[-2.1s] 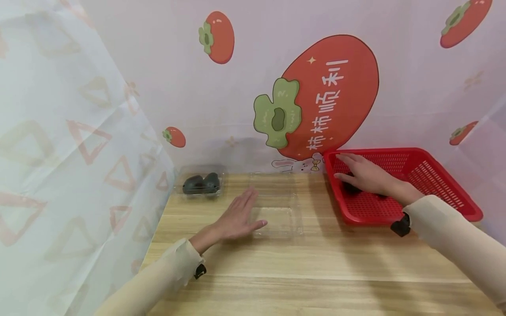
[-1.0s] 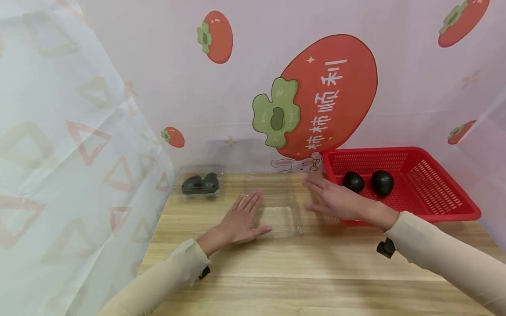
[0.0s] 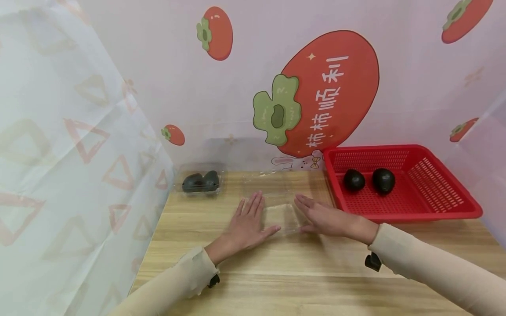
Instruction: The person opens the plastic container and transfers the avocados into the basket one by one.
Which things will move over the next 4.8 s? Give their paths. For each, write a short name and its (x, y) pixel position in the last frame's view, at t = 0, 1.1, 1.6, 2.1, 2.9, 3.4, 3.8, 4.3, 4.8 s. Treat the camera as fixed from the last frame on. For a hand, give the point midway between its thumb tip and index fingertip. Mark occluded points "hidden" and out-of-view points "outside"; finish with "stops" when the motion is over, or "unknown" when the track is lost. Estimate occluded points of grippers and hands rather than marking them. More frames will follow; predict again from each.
empty clear plastic clamshell container: (277, 206) (276, 211) (274, 211) (274, 212) (274, 216) (271, 223) (265, 226) (258, 226) (250, 227)
right hand: (297, 217) (303, 209) (301, 206) (299, 214) (300, 216) (295, 217) (286, 217) (277, 215) (268, 215)

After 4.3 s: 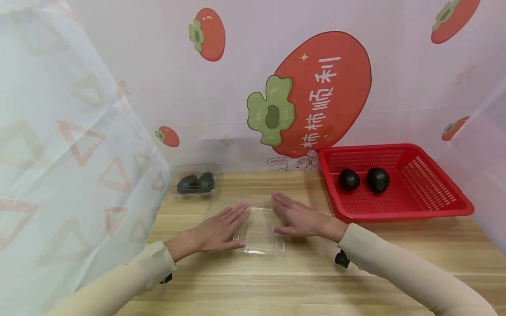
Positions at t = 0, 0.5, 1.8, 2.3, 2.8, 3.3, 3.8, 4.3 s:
empty clear plastic clamshell container: (254, 226) (246, 228) (204, 231) (196, 232) stops
left hand: (247, 228) (238, 231) (191, 236) (183, 236) (179, 235) (179, 233) (169, 199) (160, 174)
right hand: (272, 216) (263, 216) (219, 217) unknown

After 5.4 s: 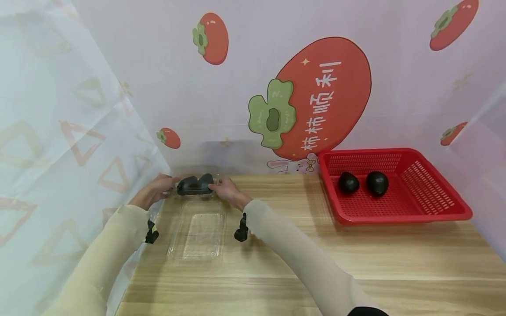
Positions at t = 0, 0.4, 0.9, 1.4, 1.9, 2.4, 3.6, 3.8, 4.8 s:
clear plastic clamshell container with two avocados: (195, 184) (196, 184) (198, 183) (208, 180) (220, 179) (239, 182) (270, 203) (272, 208) (275, 212)
left hand: (174, 179) (171, 179) (174, 179) (183, 178) (197, 177) (214, 181) (248, 205) (248, 210) (250, 213)
right hand: (213, 182) (213, 182) (215, 180) (224, 180) (241, 183) (258, 183) (293, 210) (296, 216) (298, 221)

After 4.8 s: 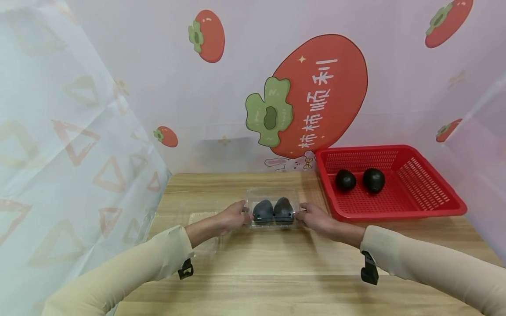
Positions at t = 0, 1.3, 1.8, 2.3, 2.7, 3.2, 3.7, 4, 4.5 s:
left hand: (248, 211) (272, 195) (288, 210) (297, 219) (299, 225) stops
right hand: (295, 218) (303, 223) (302, 227) stops

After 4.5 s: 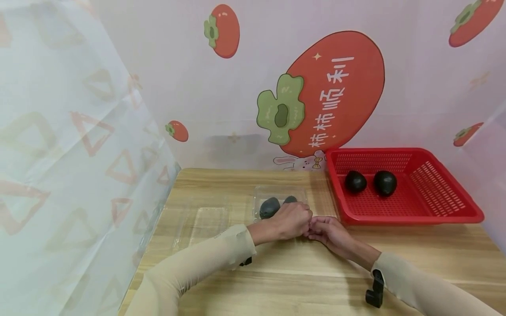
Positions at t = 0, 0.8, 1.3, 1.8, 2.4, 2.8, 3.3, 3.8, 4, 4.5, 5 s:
left hand: (306, 225) (307, 225) (309, 224) (306, 217) (270, 198) (252, 200) (250, 214) (251, 225) (253, 227) stops
right hand: (310, 228) (310, 225) (311, 225) (310, 229) (312, 244) (304, 239) (282, 228) (268, 220) (264, 219) (260, 221) (259, 223)

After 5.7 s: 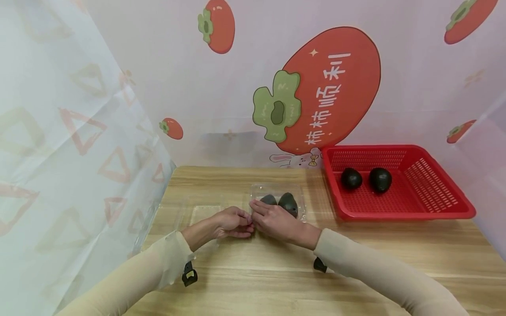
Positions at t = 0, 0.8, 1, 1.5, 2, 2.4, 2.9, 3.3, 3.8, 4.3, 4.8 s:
left hand: (252, 225) (252, 224) (251, 224) (250, 225) (250, 226) (248, 228) (249, 219) (252, 209) (259, 207) stops
right hand: (254, 222) (253, 220) (253, 222) (256, 217) (271, 216) (275, 213) (275, 207) (278, 199) (279, 186) (282, 172) (283, 163)

